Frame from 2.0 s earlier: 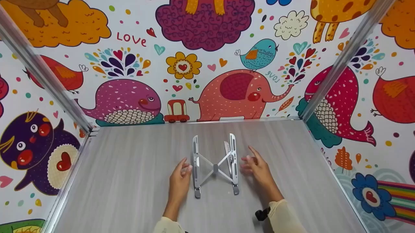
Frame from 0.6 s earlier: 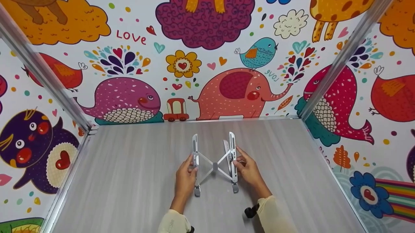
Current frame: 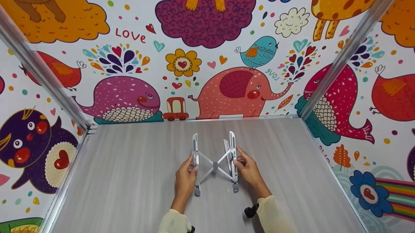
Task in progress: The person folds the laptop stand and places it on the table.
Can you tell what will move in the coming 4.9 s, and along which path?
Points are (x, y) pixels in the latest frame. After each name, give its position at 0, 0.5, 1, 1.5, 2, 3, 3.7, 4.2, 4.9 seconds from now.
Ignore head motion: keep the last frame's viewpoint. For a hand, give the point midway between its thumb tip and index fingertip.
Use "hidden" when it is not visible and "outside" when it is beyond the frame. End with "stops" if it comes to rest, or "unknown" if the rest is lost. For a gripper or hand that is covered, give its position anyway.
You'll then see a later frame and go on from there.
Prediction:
left hand: (194, 163) (194, 164) (196, 164) (198, 164) (201, 164) (210, 162) (213, 163) (213, 164) (223, 190)
right hand: (235, 157) (235, 157) (234, 157) (234, 157) (232, 157) (222, 158) (222, 159) (222, 158) (220, 138)

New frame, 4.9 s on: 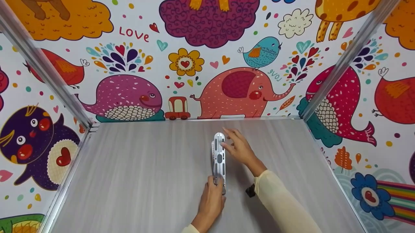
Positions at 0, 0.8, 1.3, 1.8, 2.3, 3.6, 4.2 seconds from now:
left hand: (223, 190) (223, 194) (221, 194) (221, 193) (220, 194) (213, 193) (207, 187)
right hand: (222, 138) (215, 144) (216, 144) (216, 144) (217, 143) (231, 147) (235, 149)

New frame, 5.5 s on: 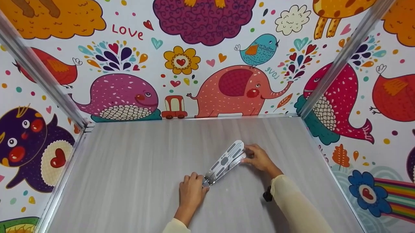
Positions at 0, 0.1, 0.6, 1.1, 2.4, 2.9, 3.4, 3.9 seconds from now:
silver folding laptop stand: (224, 162) (224, 163) (225, 162) (225, 163) (220, 167) (217, 171) (218, 171) (224, 172)
left hand: (205, 186) (205, 186) (206, 187) (205, 186) (197, 161) (198, 157) (202, 154) (218, 152)
right hand: (241, 157) (240, 158) (240, 160) (240, 161) (239, 187) (230, 198) (227, 200) (224, 201)

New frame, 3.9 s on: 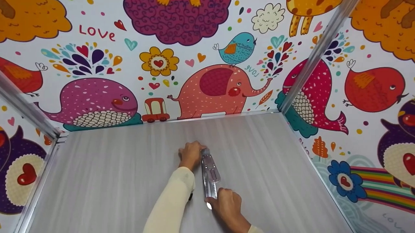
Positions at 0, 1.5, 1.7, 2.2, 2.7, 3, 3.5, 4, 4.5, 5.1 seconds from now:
left hand: (203, 153) (196, 155) (196, 155) (195, 156) (196, 172) (202, 178) (202, 180) (202, 180) (201, 178) (201, 173)
right hand: (212, 203) (211, 203) (210, 203) (216, 194) (215, 178) (211, 178) (210, 179) (211, 178) (212, 178) (210, 174)

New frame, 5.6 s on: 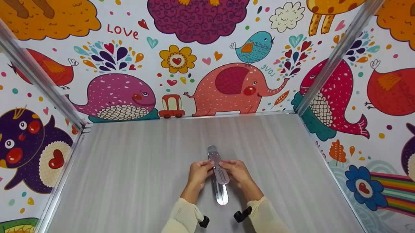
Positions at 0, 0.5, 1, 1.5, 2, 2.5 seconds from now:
left hand: (213, 165) (213, 169) (212, 171) stops
right hand: (219, 165) (219, 170) (218, 174) stops

